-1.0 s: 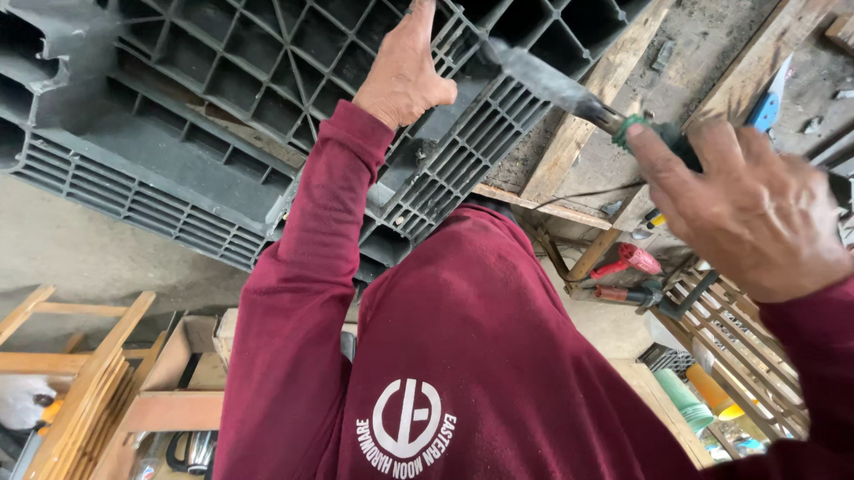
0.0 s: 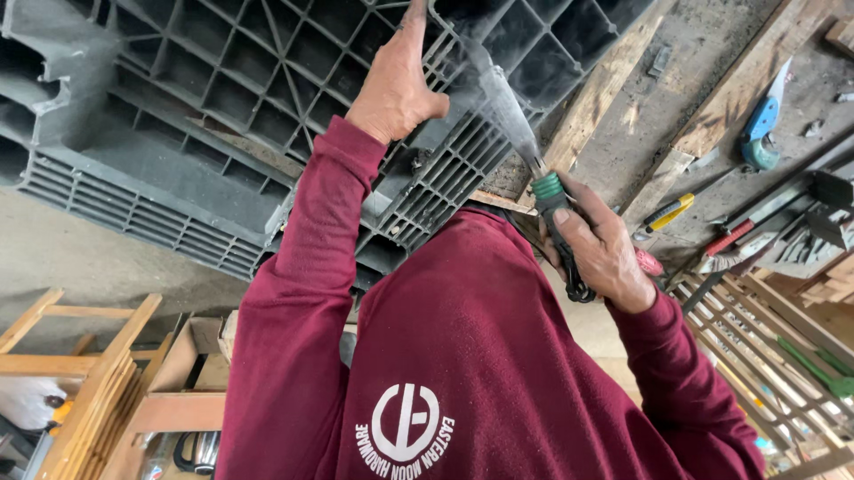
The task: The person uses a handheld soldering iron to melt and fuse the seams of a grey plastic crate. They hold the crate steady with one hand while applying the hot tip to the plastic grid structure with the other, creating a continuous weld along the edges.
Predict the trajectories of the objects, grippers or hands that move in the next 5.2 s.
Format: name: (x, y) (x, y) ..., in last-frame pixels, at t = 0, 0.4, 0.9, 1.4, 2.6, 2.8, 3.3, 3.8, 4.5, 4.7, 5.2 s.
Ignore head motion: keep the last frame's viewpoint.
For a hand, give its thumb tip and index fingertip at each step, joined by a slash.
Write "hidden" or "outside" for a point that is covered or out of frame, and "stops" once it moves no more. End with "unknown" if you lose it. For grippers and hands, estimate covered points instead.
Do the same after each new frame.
soldering iron with green and black handle: (539, 173) (523, 167) (527, 161) (545, 156) (574, 152) (571, 155) (571, 143) (576, 136) (518, 188) (525, 177) (528, 175)
right hand: (562, 211)/(554, 174) (544, 208)/(534, 167) (551, 194)/(529, 168) (560, 202)/(566, 147) (595, 212)/(596, 157) (600, 212)/(589, 164) (615, 191)/(581, 154) (628, 182)/(591, 150) (542, 231)/(533, 192) (548, 220)/(538, 185) (549, 217)/(531, 191)

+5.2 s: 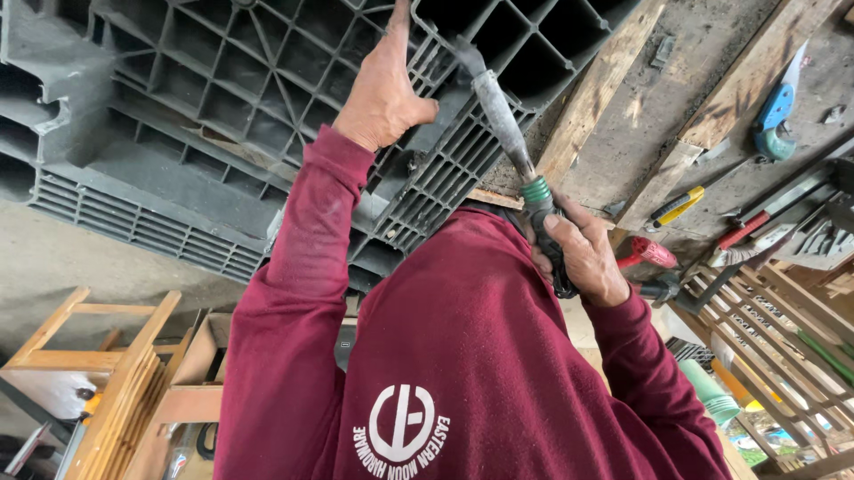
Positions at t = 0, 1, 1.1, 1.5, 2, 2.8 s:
soldering iron with green and black handle: (528, 177) (549, 162) (555, 159) (579, 198) (521, 224) (498, 206)
left hand: (433, 110)/outside (434, 99)/(398, 86) (434, 100)/(400, 88) (418, 49)/(440, 69) (414, 47)/(425, 65) (407, 100)/(400, 106)
right hand: (549, 220)/(532, 193) (575, 224)/(567, 178) (586, 217)/(570, 170) (582, 256)/(592, 208) (531, 285)/(521, 243) (504, 276)/(489, 223)

